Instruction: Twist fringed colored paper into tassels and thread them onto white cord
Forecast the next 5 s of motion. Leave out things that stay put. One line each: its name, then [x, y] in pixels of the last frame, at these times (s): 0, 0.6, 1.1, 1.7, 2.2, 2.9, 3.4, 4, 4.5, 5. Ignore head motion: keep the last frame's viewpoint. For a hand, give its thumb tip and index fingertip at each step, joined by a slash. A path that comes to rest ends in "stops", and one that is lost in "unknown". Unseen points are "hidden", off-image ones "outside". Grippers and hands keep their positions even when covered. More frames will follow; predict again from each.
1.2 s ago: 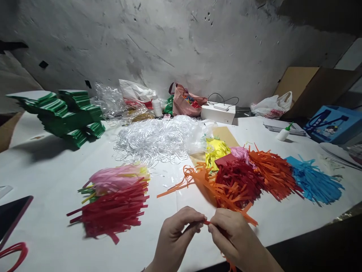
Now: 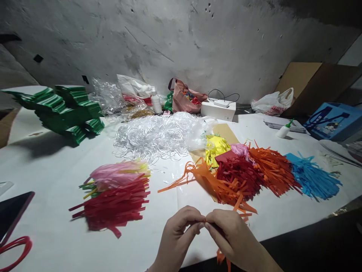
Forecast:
orange paper tassel: [224, 246] [228, 225] [176, 211] [122, 191] [123, 186] stops
orange fringed paper sheet: [212, 184] [212, 184] [212, 184] [212, 184] [204, 197] [196, 212] [197, 213] [203, 217] [204, 224] [205, 219]
left hand: [202, 222]/[206, 224] [200, 224]/[201, 228] [128, 208]/[130, 206] [104, 193]/[100, 184] [216, 232]/[216, 201] [188, 222]/[186, 203] [181, 224]/[184, 209] [211, 252]/[220, 233] [186, 240]/[198, 231] [189, 237]/[194, 236]
right hand: [208, 225]/[206, 235] [202, 233]/[200, 225] [197, 225]/[196, 207] [215, 198]/[216, 184] [199, 226]/[194, 218] [201, 223]/[203, 200] [208, 240]/[200, 224] [212, 245]/[205, 238] [220, 241]/[211, 234] [220, 227]/[215, 229]

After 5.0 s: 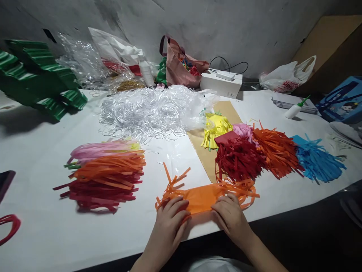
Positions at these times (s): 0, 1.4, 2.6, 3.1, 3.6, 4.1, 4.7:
orange fringed paper sheet: [201, 199] [192, 194] [199, 194] [194, 194] [195, 204] stops
left hand: [183, 217]/[189, 215] [172, 192]/[176, 187] [182, 190]/[182, 199] [183, 189]/[183, 194] [192, 207]/[195, 210] [183, 208]/[186, 212] [184, 204]/[188, 207]
right hand: [216, 210]/[211, 210] [205, 200]/[198, 201] [213, 187]/[213, 193] [205, 198]/[199, 199] [199, 206]/[199, 210] [213, 204]/[211, 207] [212, 200]/[207, 201]

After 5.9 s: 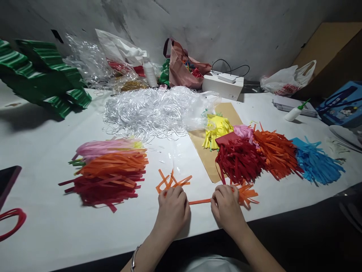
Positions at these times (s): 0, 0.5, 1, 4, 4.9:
orange fringed paper sheet: [200, 202] [198, 201] [200, 229] hidden [198, 213]
left hand: [184, 199]/[186, 203] [192, 199]/[193, 207] [199, 224]/[203, 230] [206, 170]/[205, 170] [185, 210]/[188, 208]
right hand: [215, 197]/[213, 200] [204, 202]/[201, 204] [210, 229]/[196, 225] unknown

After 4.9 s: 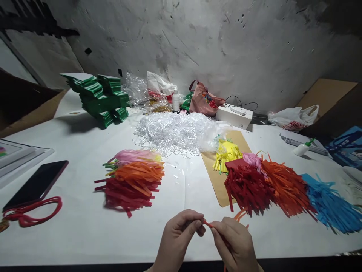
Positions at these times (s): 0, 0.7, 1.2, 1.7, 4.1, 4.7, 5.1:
orange fringed paper sheet: [212, 226] [210, 232] [209, 232] [210, 238] hidden hidden hidden
left hand: [202, 221]/[204, 220] [202, 232]/[208, 232] [201, 237]/[210, 236] [201, 237]/[204, 239] unknown
right hand: [216, 229]/[210, 232] [214, 234]/[212, 244] [211, 236]/[211, 247] [212, 238]/[209, 248] [302, 172]/[304, 170] [315, 183]/[316, 182] [320, 185]/[317, 190]

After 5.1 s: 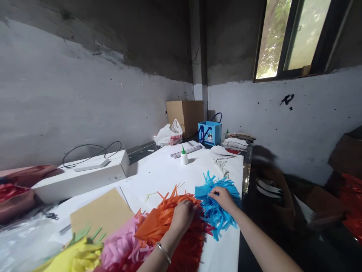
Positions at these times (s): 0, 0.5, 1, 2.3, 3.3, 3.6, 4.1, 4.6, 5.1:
right hand: [208, 192]/[210, 197] [211, 190]/[208, 186] [201, 189]/[200, 191] [201, 196]/[203, 195] [201, 199]/[202, 197] [201, 199]/[202, 197] [201, 199]/[203, 197] [200, 200]/[202, 197] [205, 199]/[204, 201]

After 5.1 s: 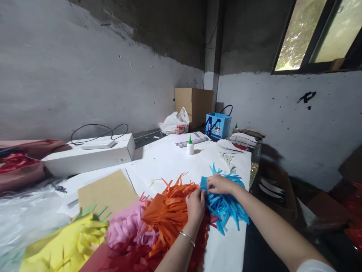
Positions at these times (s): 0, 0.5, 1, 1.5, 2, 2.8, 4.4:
blue fringed paper sheet: [221, 199] [221, 200] [220, 199] [220, 200] [216, 197] [206, 179] hidden
right hand: [209, 191]/[209, 193] [208, 192]/[208, 193] [208, 188]/[206, 188] [204, 187]/[200, 183] [196, 179]/[198, 181] [199, 151]/[198, 154] unknown

